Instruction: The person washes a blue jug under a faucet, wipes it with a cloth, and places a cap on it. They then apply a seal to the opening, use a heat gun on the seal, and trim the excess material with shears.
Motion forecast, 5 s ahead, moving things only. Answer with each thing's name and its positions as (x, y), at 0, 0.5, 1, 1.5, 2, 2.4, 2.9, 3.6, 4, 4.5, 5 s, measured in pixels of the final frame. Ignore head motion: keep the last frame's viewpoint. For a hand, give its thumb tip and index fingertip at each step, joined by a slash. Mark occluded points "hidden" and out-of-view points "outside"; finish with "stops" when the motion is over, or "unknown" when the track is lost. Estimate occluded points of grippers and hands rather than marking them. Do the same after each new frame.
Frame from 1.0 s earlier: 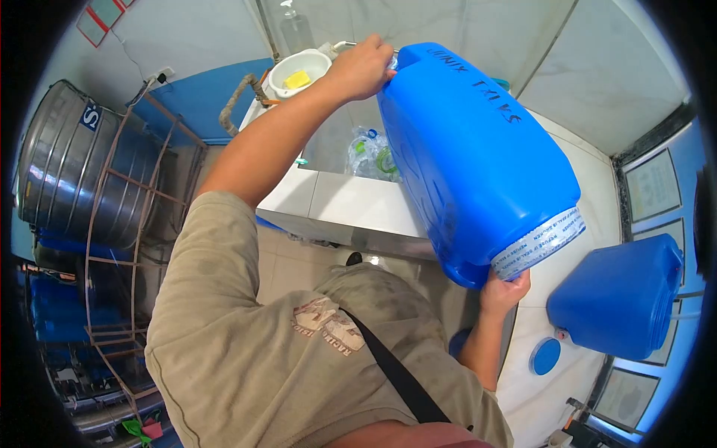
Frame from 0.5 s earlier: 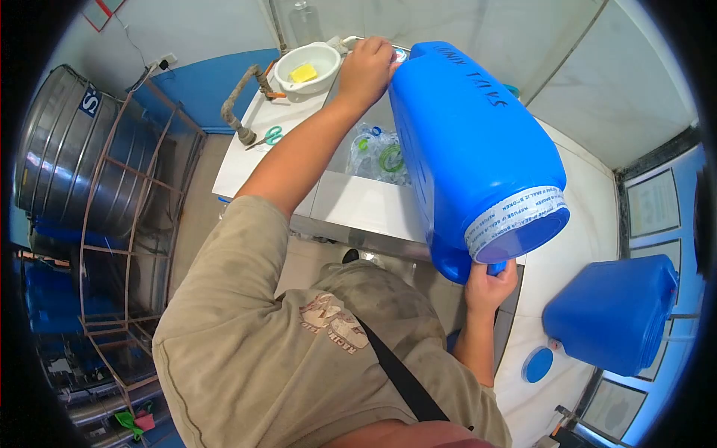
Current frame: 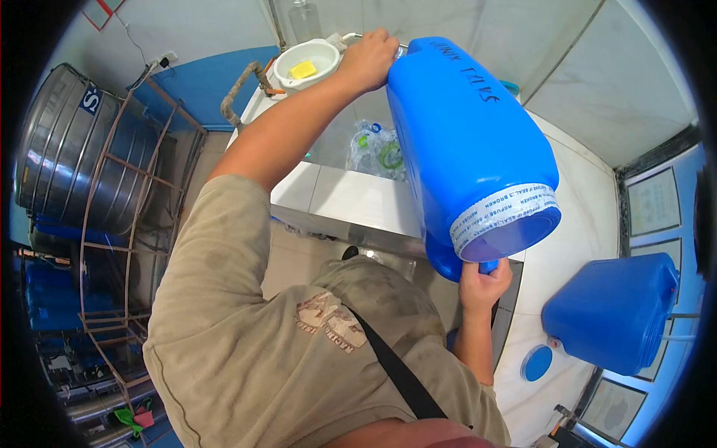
blue jug with black lettering: (468, 155) (486, 167) (489, 175) (499, 168) (551, 216) (560, 217) (535, 221) (535, 209) (536, 211) (533, 203) (539, 192)
scissors with mint-green handles: (263, 135) (263, 135) (263, 135) (275, 118) (628, 195) (625, 284) (578, 300) (585, 297) (575, 281) (611, 212) (584, 147)
white printed plastic spout seal: (400, 50) (406, 56) (481, 177) (476, 195) (492, 200) (489, 231) (556, 278) (556, 276) (554, 278) (507, 240) (486, 155)
left hand: (393, 55)/(389, 47) (415, 62)/(410, 39) (413, 157)/(415, 116) (282, 121)/(278, 109) (526, 141)/(544, 134) (538, 203)/(569, 195) (569, 217)/(585, 192) (568, 222)/(584, 193) (560, 235)/(577, 203) (539, 209)/(566, 204) (484, 169)/(494, 152)
right hand: (473, 242)/(480, 234) (508, 256)/(513, 250) (567, 188)/(580, 165) (569, 169)/(576, 163) (583, 130)/(554, 123) (608, 266)/(607, 251) (584, 310)/(580, 289) (583, 323)/(600, 301) (577, 300)/(585, 294) (610, 212)/(629, 190) (582, 138)/(605, 137)

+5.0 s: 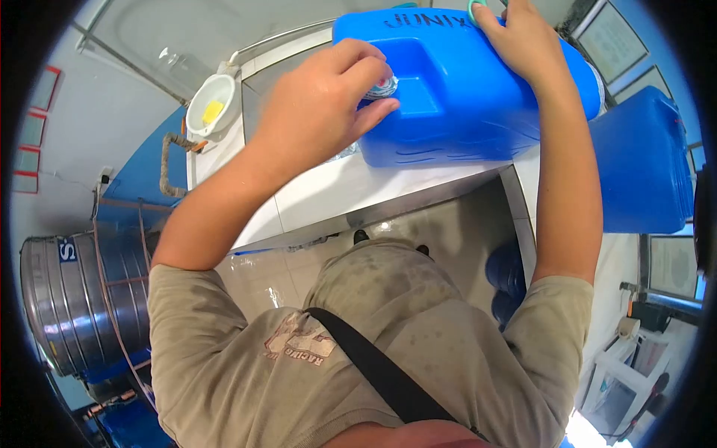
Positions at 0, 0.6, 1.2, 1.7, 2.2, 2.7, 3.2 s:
blue jug with black lettering: (465, 90) (472, 93) (474, 90) (478, 95) (469, 87) (461, 87) (455, 82)
scissors with mint-green handles: (478, 9) (499, 18) (530, 22) (528, 27) (515, 17) (485, 7) outside
white printed plastic spout seal: (381, 87) (386, 90) (392, 92) (385, 101) (353, 92) (355, 127) (372, 147)
left hand: (386, 103)/(383, 80) (385, 93)/(387, 89) (374, 103)/(380, 105) (405, 82)/(402, 77) (337, 71)/(332, 74) (361, 128)/(361, 112) (376, 151)/(374, 143)
right hand: (483, 6)/outside (484, 6)/(506, 1) (496, 12)/(515, 4) (494, 12)/(514, 2) (489, 9)/outside (478, 1)/outside (476, 0)/outside

